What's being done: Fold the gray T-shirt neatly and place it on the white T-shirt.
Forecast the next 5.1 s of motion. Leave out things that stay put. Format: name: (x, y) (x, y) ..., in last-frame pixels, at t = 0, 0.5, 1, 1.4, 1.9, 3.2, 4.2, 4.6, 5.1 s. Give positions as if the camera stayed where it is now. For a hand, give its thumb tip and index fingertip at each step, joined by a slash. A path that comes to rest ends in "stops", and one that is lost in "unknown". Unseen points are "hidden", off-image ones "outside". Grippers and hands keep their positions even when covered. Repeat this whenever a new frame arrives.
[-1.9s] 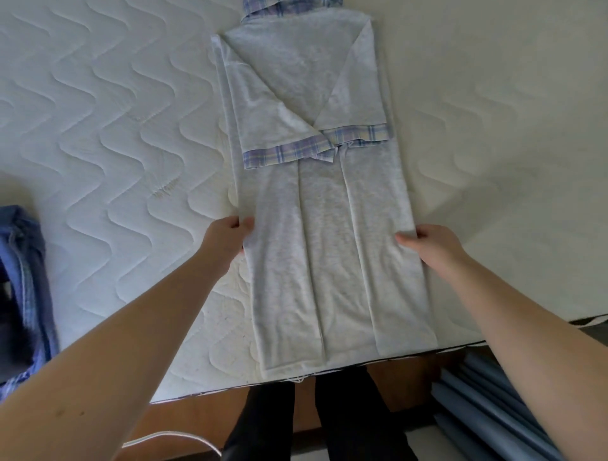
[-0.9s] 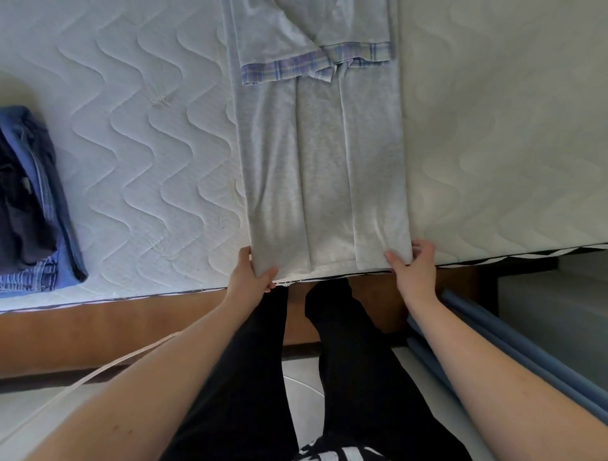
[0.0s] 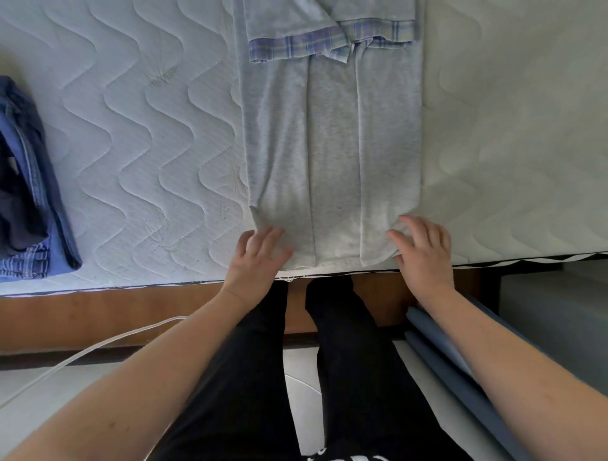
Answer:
gray T-shirt with plaid collar: (333, 100) (336, 74) (341, 143) (360, 143) (332, 57) (324, 35) (323, 35) outside outside
left hand: (261, 272)/(281, 252) (277, 274)/(299, 250) (280, 325)/(293, 304) (284, 287)/(295, 277) (234, 167)/(256, 167) outside outside outside outside
right hand: (404, 257)/(394, 236) (412, 260)/(396, 242) (416, 305)/(401, 299) (451, 276)/(436, 258) (474, 169)/(436, 165) outside outside outside outside

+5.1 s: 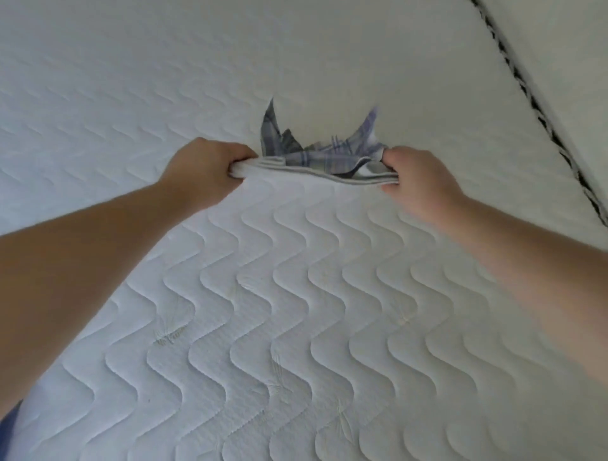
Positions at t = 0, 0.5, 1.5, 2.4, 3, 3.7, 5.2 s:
gray T-shirt with plaid collar: (316, 166) (304, 282) (304, 285) (305, 282) (304, 283) (306, 281) (307, 287)
left hand: (240, 170)/(254, 161) (236, 371)/(257, 341) (291, 359)/(300, 336) (280, 303)/(279, 315) (332, 324)/(320, 288) (331, 295)/(325, 283) (284, 375)/(303, 362)
right hand: (384, 182)/(386, 175) (377, 366)/(369, 350) (349, 313)/(347, 317) (332, 303)/(338, 300) (354, 343)/(361, 337) (368, 335)/(375, 334) (370, 355)/(373, 355)

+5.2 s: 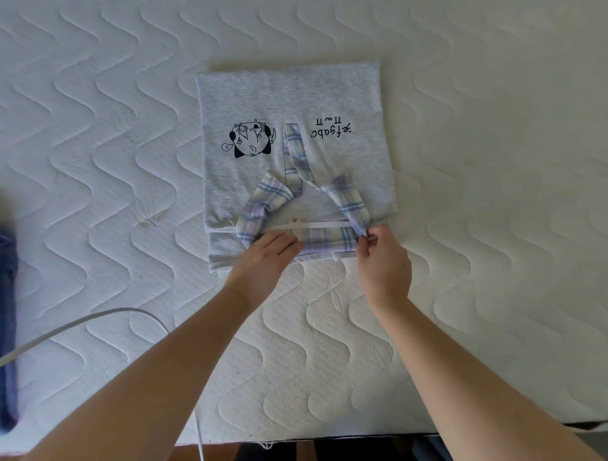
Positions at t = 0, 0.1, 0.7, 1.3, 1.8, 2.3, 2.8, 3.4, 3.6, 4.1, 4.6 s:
gray T-shirt with plaid collar: (298, 163) (298, 165) (297, 164) (297, 163) (297, 164) (297, 168) (298, 168) (292, 190) (276, 204) (258, 224) (251, 227)
left hand: (275, 255)/(294, 243) (269, 264)/(291, 245) (276, 215)/(270, 191) (285, 223)/(279, 194) (214, 213)/(207, 221) (214, 228)/(212, 238) (222, 217)/(213, 227) (201, 229)/(194, 238) (169, 221)/(166, 228) (161, 288)/(144, 284) (306, 325)/(313, 328)
right hand: (364, 236)/(368, 237) (354, 238)/(363, 233) (323, 217)/(327, 186) (314, 220)/(314, 198) (385, 197)/(390, 206) (382, 210)/(385, 219) (368, 197)/(379, 208) (349, 255)/(352, 257) (315, 287)/(319, 291) (307, 298)/(320, 321) (285, 250)/(280, 257)

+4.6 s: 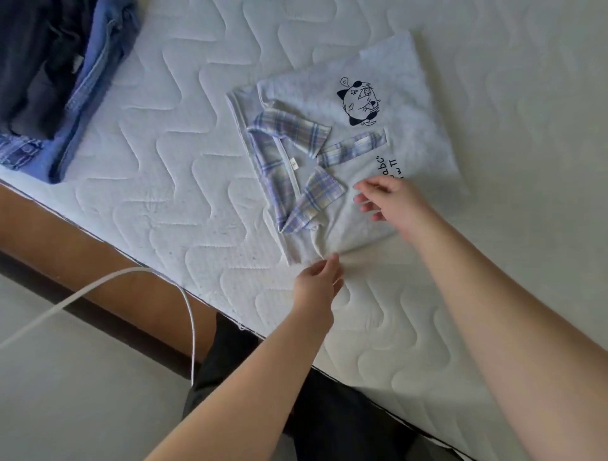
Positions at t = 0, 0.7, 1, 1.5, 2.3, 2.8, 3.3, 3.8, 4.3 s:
gray T-shirt with plaid collar: (344, 150) (318, 169) (295, 167) (268, 168) (249, 119) hidden hidden hidden hidden
left hand: (335, 256)/(336, 264) (244, 237)/(247, 247) (207, 208)/(213, 218) (164, 174)/(173, 180) (76, 96)/(102, 107) unknown
right hand: (361, 186)/(355, 189) (301, 152)/(295, 146) (272, 98)/(267, 88) (266, 76)/(277, 75) (393, 44)/(375, 69) unknown

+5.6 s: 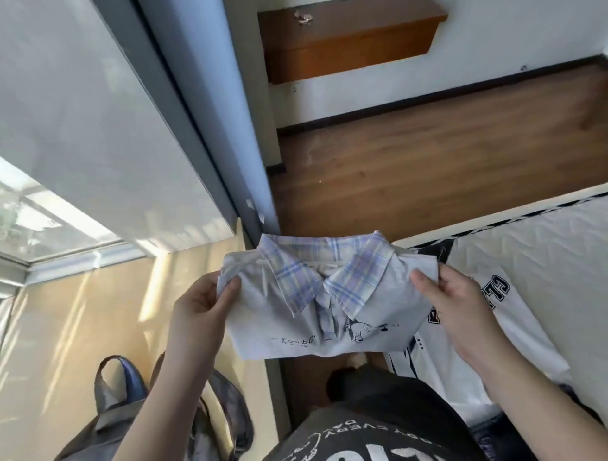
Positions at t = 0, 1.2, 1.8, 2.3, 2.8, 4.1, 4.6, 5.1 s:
gray T-shirt with plaid collar: (326, 299) (381, 77) (480, 108) (565, 150) (552, 169) (530, 266) (502, 319) (476, 325)
left hand: (237, 282)/(243, 282) (350, 44)/(353, 47) (479, 52)/(484, 53) (595, 90)/(606, 91) outside (588, 263)/(593, 274) (566, 336)/(578, 343) (552, 375)/(547, 377)
right hand: (413, 273)/(403, 264) (434, 94)/(433, 93) (524, 153)/(518, 156) (563, 203)/(562, 205) (507, 190)/(511, 199) (486, 279)/(500, 291) (473, 354)/(498, 363) (471, 385)/(468, 388)

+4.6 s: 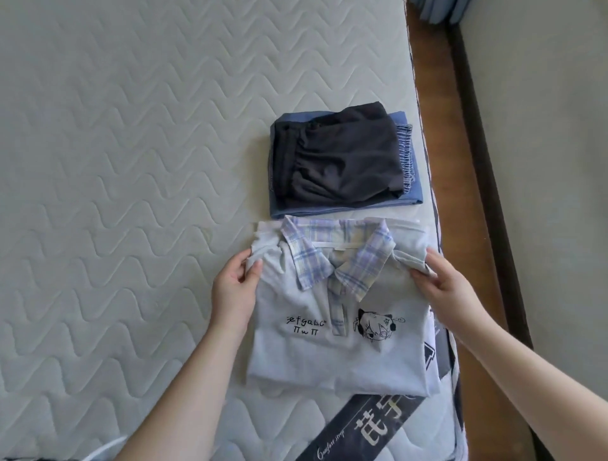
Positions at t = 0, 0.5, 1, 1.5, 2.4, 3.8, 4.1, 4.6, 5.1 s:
white T-shirt with black lettering: (431, 352) (431, 352) (431, 352) (431, 352) (427, 284) (439, 302) stops
left hand: (260, 262)/(255, 250) (289, 228)/(286, 228) (282, 225)/(280, 218) (264, 211)/(265, 228) (280, 334)/(270, 336) (274, 369)/(258, 350) (316, 295)/(301, 266) (320, 264)/(310, 236) (288, 295)/(276, 269)
right hand: (413, 273)/(397, 253) (396, 241)/(395, 240) (399, 227)/(395, 214) (408, 208)/(410, 215) (406, 350)/(421, 363) (422, 366)/(445, 345) (374, 298)/(388, 268) (354, 262)/(367, 234) (391, 272)/(404, 247)

